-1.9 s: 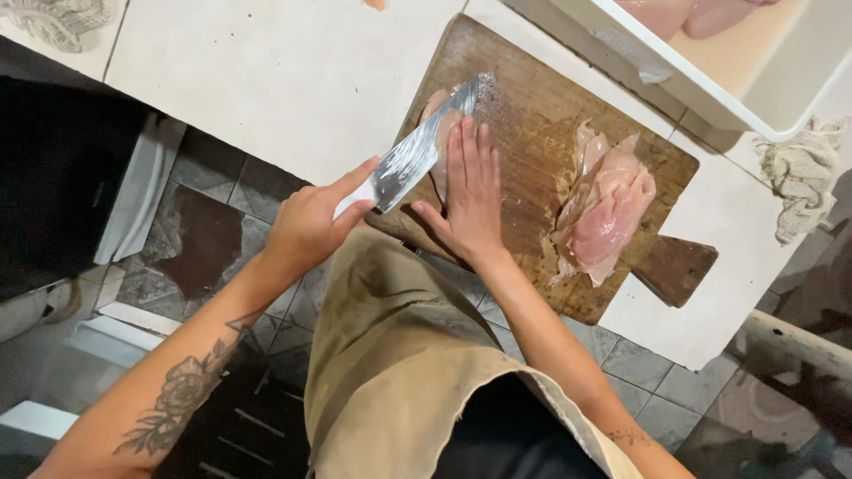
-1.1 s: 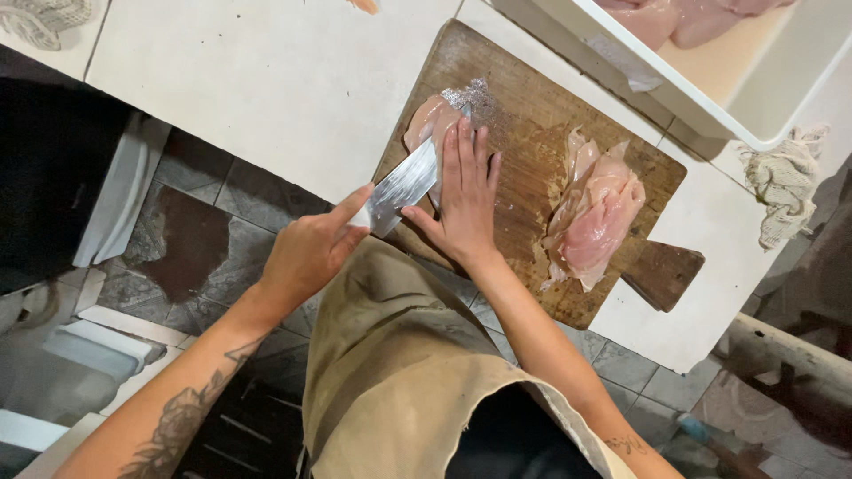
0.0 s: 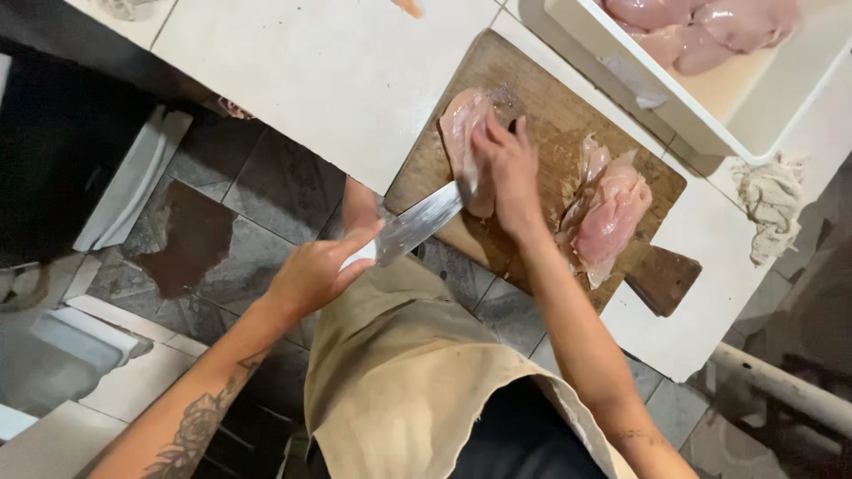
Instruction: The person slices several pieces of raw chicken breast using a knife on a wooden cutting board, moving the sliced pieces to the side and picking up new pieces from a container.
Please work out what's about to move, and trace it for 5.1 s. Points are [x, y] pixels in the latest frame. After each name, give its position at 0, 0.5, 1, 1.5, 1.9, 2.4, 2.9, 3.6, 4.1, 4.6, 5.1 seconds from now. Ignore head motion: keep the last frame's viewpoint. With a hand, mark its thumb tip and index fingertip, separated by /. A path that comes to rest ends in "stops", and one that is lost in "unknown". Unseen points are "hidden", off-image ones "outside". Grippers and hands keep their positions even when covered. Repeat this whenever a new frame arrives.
white-handled chef's knife: [399, 234] [371, 184] [459, 185] [463, 176] [457, 213] [426, 295] [376, 243] [417, 223] [487, 207] [502, 181] [490, 223]
thin raw chicken slice: hidden hidden [514, 160] hidden hidden hidden [495, 134] [527, 161] [519, 153] [515, 147] [585, 183]
left hand: [373, 261]/[381, 231] [350, 220]/[345, 190] [445, 219]/[447, 175] [449, 209]/[453, 171] [450, 236]/[450, 197] [403, 319]/[420, 278] [356, 274]/[355, 231] [402, 259]/[400, 253] [475, 253]/[480, 193] [487, 245]/[502, 181] [468, 277]/[489, 220]
right hand: [477, 153]/[471, 126] [490, 142]/[482, 125] [529, 151]/[536, 150] [459, 173]/[489, 117] [450, 173]/[487, 116] [502, 127]/[497, 86] [484, 139]/[493, 122] [556, 141]/[560, 142] [532, 162]/[537, 145] [533, 151]/[533, 150] [595, 146]/[603, 176]

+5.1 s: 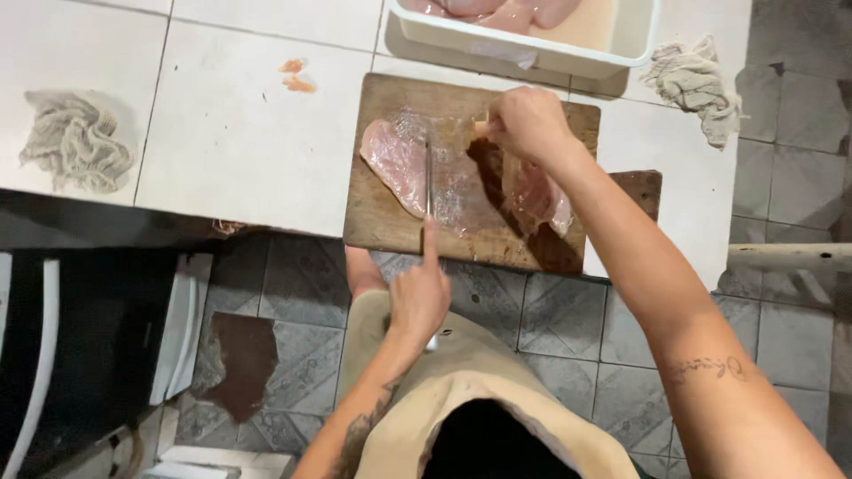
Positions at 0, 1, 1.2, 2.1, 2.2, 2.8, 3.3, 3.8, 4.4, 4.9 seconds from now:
white-handled chef's knife: [429, 220] [403, 259] [338, 221] [343, 184] [345, 175] [351, 148] [348, 200] [356, 152] [357, 212] [370, 159]
thin raw chicken slice: [506, 153] [535, 164] stops
left hand: [435, 274]/[425, 217] [403, 295]/[390, 248] [338, 249]/[326, 233] [336, 205]/[326, 179] [337, 195]/[329, 171] [347, 166]/[337, 139] [345, 225]/[329, 192] [352, 176]/[340, 148] [357, 244]/[342, 212] [372, 192]/[359, 161]
right hand: [491, 120]/[509, 139] [534, 288]/[530, 270] [485, 272]/[482, 253] [365, 212]/[376, 151] [365, 213]/[377, 152] [367, 224]/[379, 153] stops

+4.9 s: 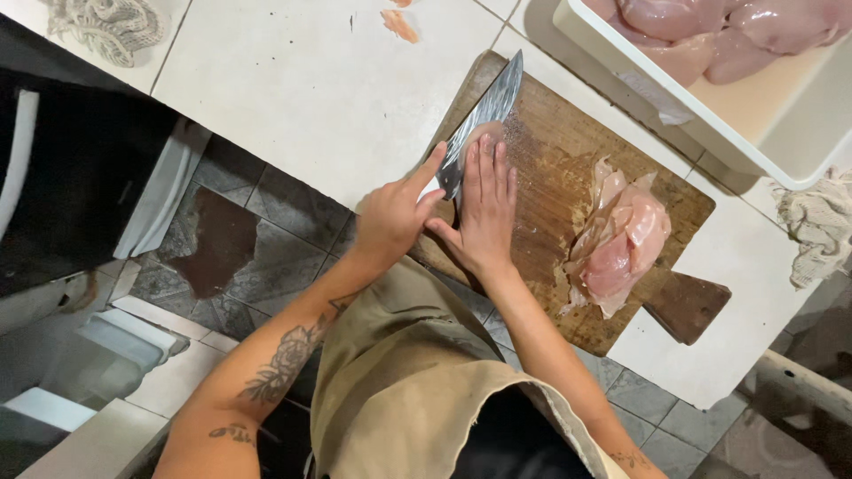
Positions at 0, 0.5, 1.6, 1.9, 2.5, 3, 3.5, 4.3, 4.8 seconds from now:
white-handled chef's knife: [457, 153] [425, 222] [405, 282] [348, 302] [433, 209] [436, 226] [450, 212] [406, 321] [349, 278]
left hand: [442, 192]/[443, 148] [411, 254]/[414, 210] [387, 308]/[399, 269] [323, 332]/[334, 284] [418, 243]/[412, 215] [415, 269]/[415, 225] [431, 258]/[430, 215] [383, 353]/[392, 315] [329, 320]/[322, 303]
right hand: [420, 228]/[470, 147] [417, 233]/[464, 149] [446, 198]/[467, 145] [486, 152]/[461, 141] [551, 162]/[542, 169] [447, 226]/[487, 173] [436, 239]/[488, 169] [453, 202]/[477, 183] [474, 154]/[483, 151]

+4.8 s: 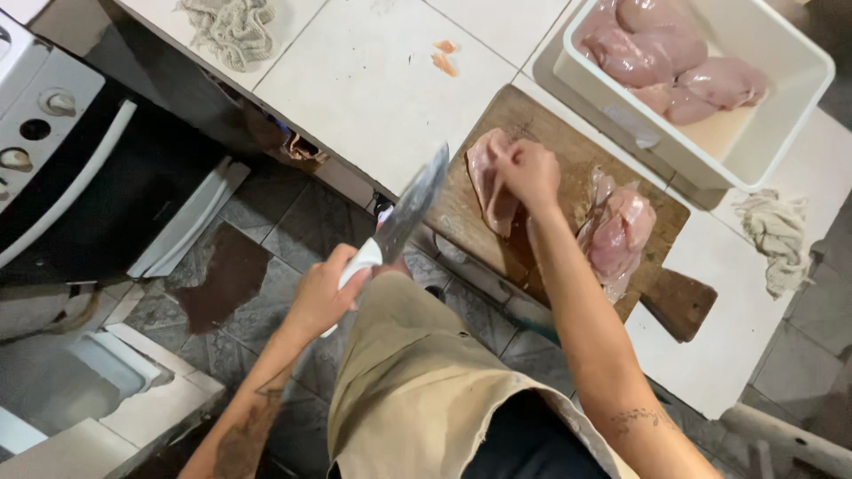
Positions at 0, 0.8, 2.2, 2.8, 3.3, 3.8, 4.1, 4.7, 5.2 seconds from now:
white-handled chef's knife: [390, 239] [479, 226] [431, 310] [404, 284] [502, 221] [521, 178] [519, 176] [466, 264] [461, 267]
thin raw chicken slice: [505, 190] hidden [500, 175] [538, 172] [537, 204] [531, 206] [523, 212] [637, 244] [639, 229]
left hand: [369, 273]/[362, 263] [466, 253]/[466, 220] [407, 340]/[413, 309] [385, 316]/[380, 303] [491, 258]/[493, 212] [510, 223]/[518, 171] [505, 226]/[514, 175] [451, 297]/[461, 246] [445, 298]/[458, 249]
right hand: [494, 163]/[502, 162] [505, 178]/[527, 146] [492, 183]/[506, 167] [552, 175]/[566, 166] [536, 186]/[546, 170] [533, 186]/[536, 170] [529, 189]/[531, 179] [642, 231]/[646, 216] [614, 297]/[617, 251]

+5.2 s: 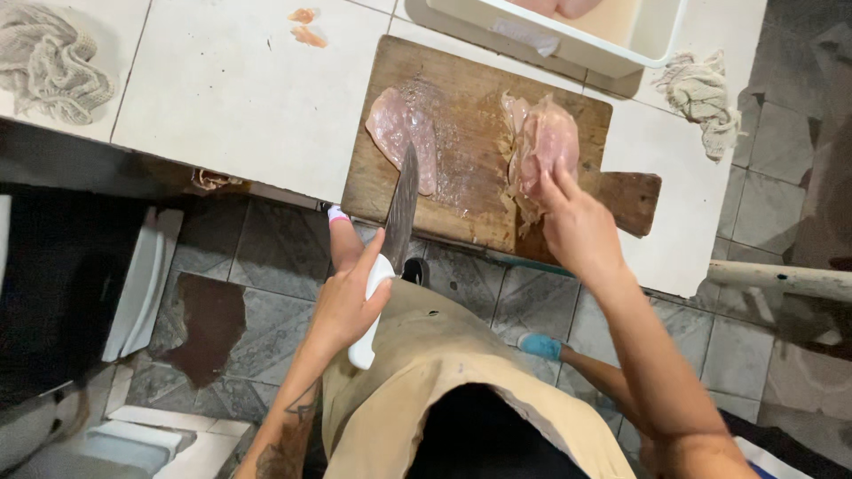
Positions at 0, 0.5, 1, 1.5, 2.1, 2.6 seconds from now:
white-handled chef's knife: [393, 247] [308, 176] [293, 175] [349, 181] [395, 176] [399, 180]
left hand: [387, 284]/[384, 231] [298, 209]/[288, 186] [287, 209]/[289, 197] [354, 218]/[335, 186] [403, 242]/[393, 186] [405, 251]/[399, 191]
right hand: [551, 223]/[539, 176] [439, 202]/[429, 185] [391, 113]/[368, 107] [430, 176]/[429, 152] [420, 186]/[416, 173] [418, 188]/[412, 174]

